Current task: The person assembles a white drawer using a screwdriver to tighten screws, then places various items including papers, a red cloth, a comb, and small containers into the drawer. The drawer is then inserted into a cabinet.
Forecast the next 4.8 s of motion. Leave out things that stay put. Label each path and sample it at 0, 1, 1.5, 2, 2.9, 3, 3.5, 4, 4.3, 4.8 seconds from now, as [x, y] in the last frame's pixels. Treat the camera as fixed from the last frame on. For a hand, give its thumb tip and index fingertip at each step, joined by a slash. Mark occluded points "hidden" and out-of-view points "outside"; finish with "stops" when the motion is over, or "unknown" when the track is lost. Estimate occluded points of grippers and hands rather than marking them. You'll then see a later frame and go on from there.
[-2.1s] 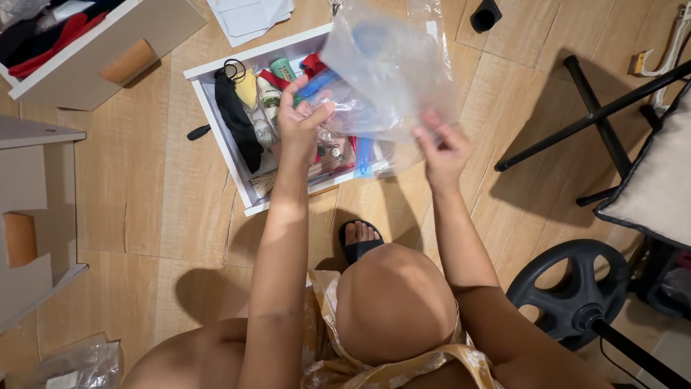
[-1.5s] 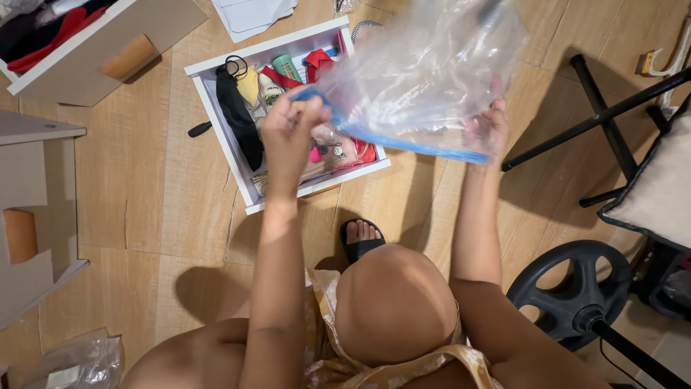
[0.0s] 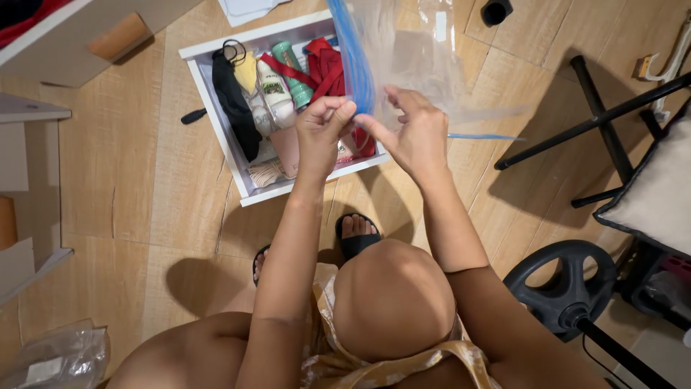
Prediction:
clear vacuum bag with blue zip: [405, 67] [403, 83] [381, 83] [352, 94] [354, 134] [353, 126] [356, 80] [350, 83] [369, 103] [338, 89]
left hand: [349, 107]/[350, 105] [370, 113]/[367, 98] [368, 114]/[364, 97] [311, 113]/[309, 104] [282, 109]/[272, 75] [270, 108]/[241, 65] [293, 157]/[294, 133] [285, 134]/[262, 98] [286, 101]/[296, 85] [277, 86]/[285, 71]
right hand: [359, 120]/[386, 87] [407, 101]/[407, 95] [396, 99]/[411, 97] [362, 166]/[354, 125] [461, 125]/[474, 80] [443, 124]/[433, 101] [437, 85]/[424, 92] [420, 100]/[411, 95] [436, 124]/[420, 83] [362, 91]/[365, 73]

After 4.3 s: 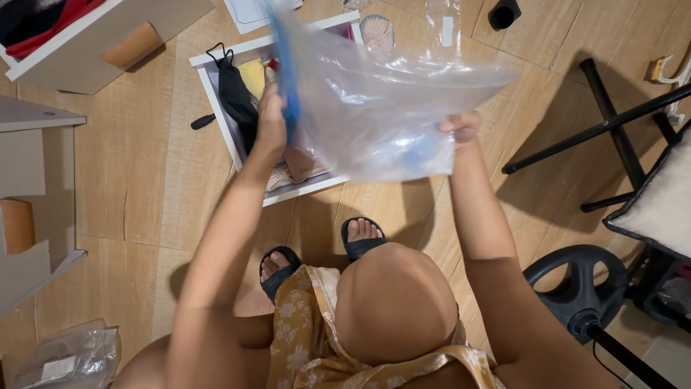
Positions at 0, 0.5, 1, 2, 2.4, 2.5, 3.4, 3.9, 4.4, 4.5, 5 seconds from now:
clear vacuum bag with blue zip: [373, 103] [341, 88] [296, 97] [307, 99] [305, 92] [300, 93] [121, 112] stops
white drawer of small items: [292, 111] [292, 111] [292, 111] [292, 111] [292, 111] [292, 111] [297, 122] [73, 183] outside [5, 186] [5, 145]
left hand: [289, 100]/[299, 84] [280, 85]/[288, 70] [225, 91]/[233, 75] [269, 100]/[248, 73] [278, 102]/[263, 75] [279, 97]/[269, 77] [248, 130]/[243, 124] [51, 234]/[36, 218] outside/[27, 302] outside/[30, 294] outside
right hand: [440, 124]/[424, 83] [365, 90]/[369, 72] [304, 144]/[294, 129] [320, 157]/[283, 104] [317, 147]/[298, 94] [313, 120]/[308, 88] [360, 107]/[365, 98] [148, 125]/[125, 58] [2, 132]/outside outside outside

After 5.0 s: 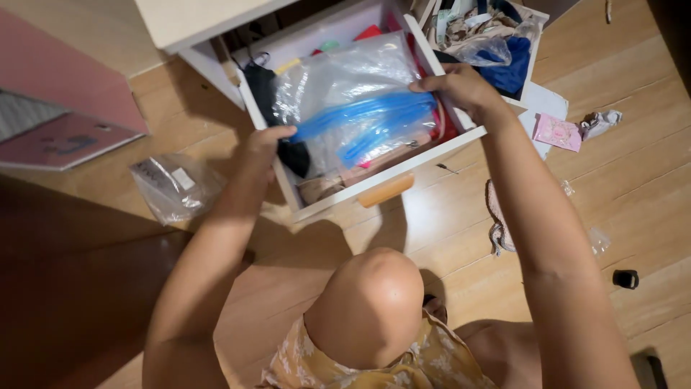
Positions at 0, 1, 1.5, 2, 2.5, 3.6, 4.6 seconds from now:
clear vacuum bag with blue zip: [354, 103] [302, 66] [292, 31] stops
white drawer of small items: [351, 108] [311, 89] [289, 81] [244, 69] stops
white drawer of clothes: [484, 52] [484, 52] [484, 52] [484, 52] [494, 87] [433, 168] [433, 168]
black screwdriver: [445, 168] [445, 168] [445, 168] [445, 168] [446, 182] [496, 210] [496, 210]
beige floral garment: [470, 24] [470, 24] [470, 24] [470, 24] [470, 24] [470, 24] [439, 161]
left hand: [294, 127]/[293, 129] [320, 142]/[326, 127] [291, 94]/[308, 85] [400, 118]/[413, 97] [428, 105]/[434, 98] [392, 193]/[390, 153] [400, 179]/[400, 139]
right hand: [417, 89]/[421, 81] [310, 109]/[314, 59] [348, 133]/[338, 109] [460, 203]/[457, 183] [442, 195]/[446, 196] [428, 189]/[419, 154] [486, 158]/[488, 148]

